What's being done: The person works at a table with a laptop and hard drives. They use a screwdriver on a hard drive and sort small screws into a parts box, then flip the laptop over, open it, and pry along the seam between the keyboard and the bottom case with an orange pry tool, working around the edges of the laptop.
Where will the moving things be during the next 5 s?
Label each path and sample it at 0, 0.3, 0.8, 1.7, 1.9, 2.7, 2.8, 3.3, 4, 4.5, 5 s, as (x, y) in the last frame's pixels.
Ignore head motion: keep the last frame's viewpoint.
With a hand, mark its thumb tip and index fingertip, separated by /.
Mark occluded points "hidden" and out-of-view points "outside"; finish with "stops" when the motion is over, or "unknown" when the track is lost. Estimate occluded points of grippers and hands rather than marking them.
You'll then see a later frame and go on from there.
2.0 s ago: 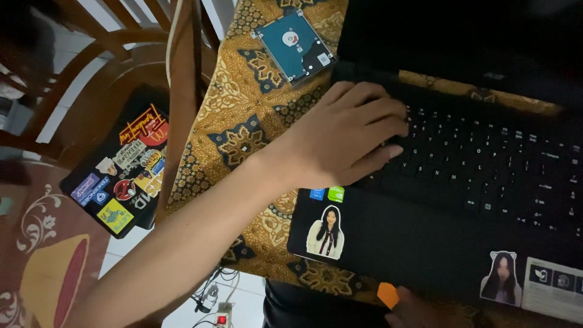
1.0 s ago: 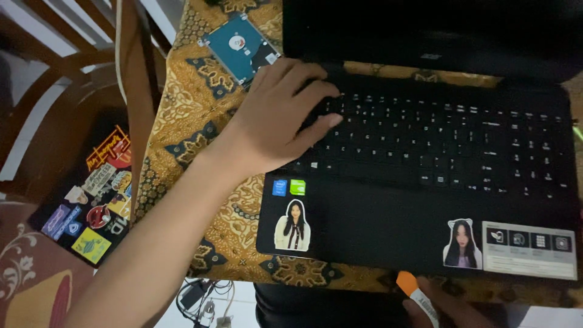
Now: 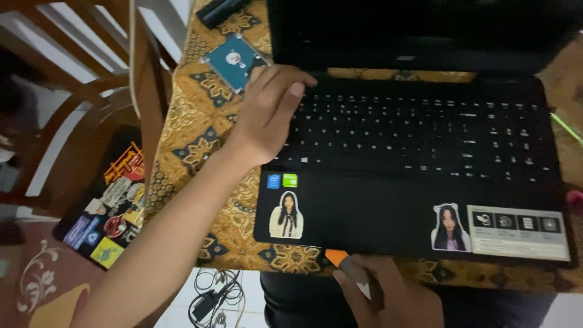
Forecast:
orange-tipped pry tool: (353, 272) (335, 262) (325, 256) (301, 255) (339, 260) (556, 321) (558, 323) (567, 290) (574, 207) (566, 190) (561, 178)
left hand: (294, 83)/(310, 82) (282, 81)/(300, 78) (279, 80)/(294, 75) (280, 77)/(298, 74) (282, 79)/(300, 76) (526, 298)/(556, 242) (545, 298)/outside (577, 299)/outside (574, 295)/(572, 283) (570, 306)/(576, 290) (538, 286)/(543, 277)
right hand: (342, 274)/(358, 255) (325, 271)/(339, 245) (322, 269)/(336, 244) (296, 271)/(318, 255) (337, 274)/(361, 264) outside/(559, 306) outside/(565, 307) (571, 311)/(568, 282) (573, 225)/(571, 199) (575, 206)/(563, 175) outside/(561, 165)

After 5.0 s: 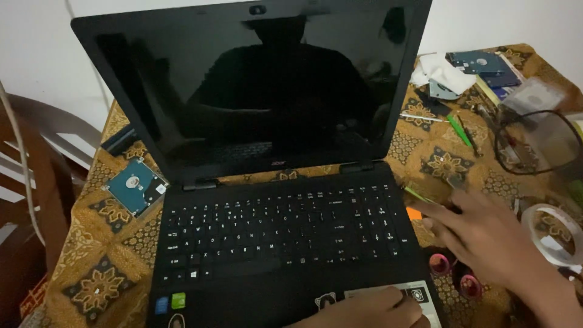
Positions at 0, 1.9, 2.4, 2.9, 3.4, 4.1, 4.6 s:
orange-tipped pry tool: (418, 215) (408, 181) (410, 174) (407, 170) stops
right hand: (436, 228)/(416, 204) (420, 192)/(419, 178) (418, 181)/(409, 163) (410, 179)/(403, 161) stops

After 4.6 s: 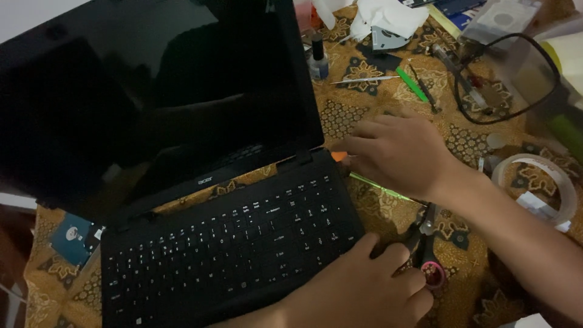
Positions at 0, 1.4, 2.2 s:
orange-tipped pry tool: (341, 156) (343, 157) (357, 159)
left hand: (415, 327)/(413, 297) (317, 200)/(278, 178) (400, 317)/(399, 299)
right hand: (345, 167)/(337, 150) (344, 170)/(342, 149) (364, 180)/(358, 155)

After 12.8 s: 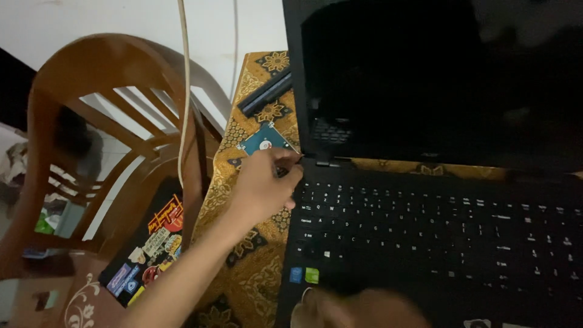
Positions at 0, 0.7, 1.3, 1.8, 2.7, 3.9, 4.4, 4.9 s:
orange-tipped pry tool: hidden (381, 176) (408, 173) (441, 178) (576, 201) (582, 206) stops
left hand: (300, 168)/(299, 159) (300, 164)/(293, 157) (396, 193)/(382, 171) (391, 181)/(376, 176) (456, 204)/(432, 181) (417, 215)/(401, 173) (430, 204)/(413, 174) (445, 201)/(421, 178)

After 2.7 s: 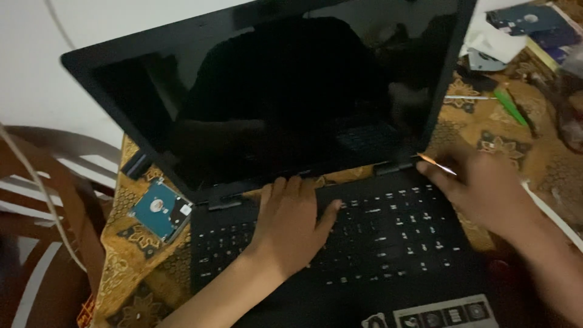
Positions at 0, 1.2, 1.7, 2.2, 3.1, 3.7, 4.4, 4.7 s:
left hand: (334, 205)/(315, 186) (305, 226)/(289, 186) (311, 213)/(297, 185) (312, 211)/(294, 192) (322, 210)/(295, 207) (357, 211)/(321, 200) (417, 194)/(388, 195) (405, 192)/(377, 199)
right hand: (424, 174)/(440, 167) (416, 176)/(445, 171) (412, 178)/(446, 179) (413, 178)/(446, 178) (413, 180)/(447, 178) (419, 179)/(444, 173) (426, 180)/(436, 168) (424, 184)/(429, 173)

